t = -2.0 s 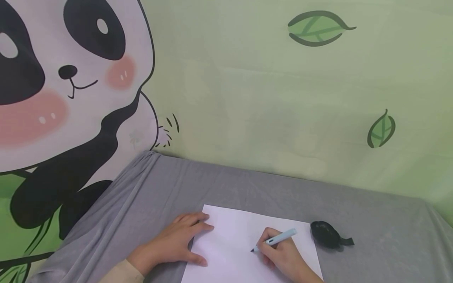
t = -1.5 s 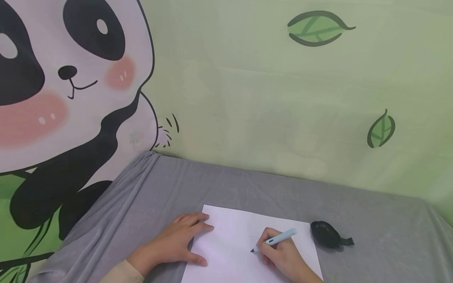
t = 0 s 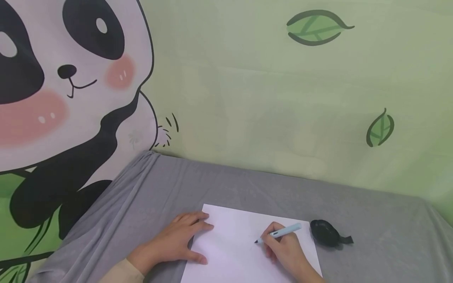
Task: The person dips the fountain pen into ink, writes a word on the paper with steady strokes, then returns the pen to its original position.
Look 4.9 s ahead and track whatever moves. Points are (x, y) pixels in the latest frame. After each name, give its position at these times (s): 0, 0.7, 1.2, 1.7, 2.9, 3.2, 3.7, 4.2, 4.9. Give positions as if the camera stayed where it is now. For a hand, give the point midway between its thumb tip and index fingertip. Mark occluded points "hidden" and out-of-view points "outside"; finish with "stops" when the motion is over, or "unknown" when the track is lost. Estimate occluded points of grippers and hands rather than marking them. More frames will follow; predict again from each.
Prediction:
light blue fountain pen: (278, 233) (283, 230) (281, 231) (281, 230) (283, 232) (284, 233) (285, 234) (289, 238) (295, 242)
right hand: (257, 229) (262, 223) (261, 224) (261, 225) (262, 226) (263, 227) (264, 228) (267, 232) (271, 235)

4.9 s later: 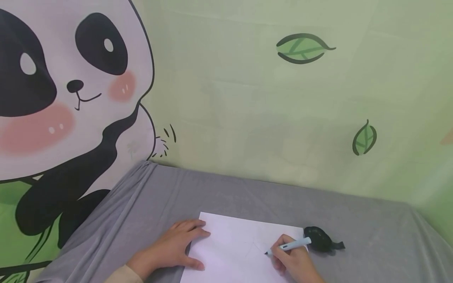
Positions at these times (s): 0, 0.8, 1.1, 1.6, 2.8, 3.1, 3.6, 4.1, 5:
light blue fountain pen: (289, 247) (294, 250) (295, 250) (296, 250) (304, 244) (310, 241) (321, 233) (332, 229) (345, 229)
right hand: (266, 241) (271, 244) (272, 245) (273, 245) (279, 237) (285, 232) (299, 222) (316, 213) (331, 216)

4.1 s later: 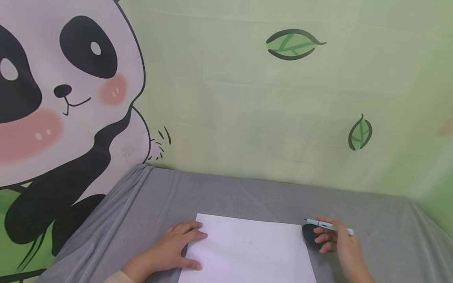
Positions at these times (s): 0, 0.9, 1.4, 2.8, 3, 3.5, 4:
light blue fountain pen: (329, 226) (342, 226) (351, 240) (340, 249) (340, 252) stops
right hand: (313, 210) (328, 213) (336, 227) (333, 248) (331, 249) stops

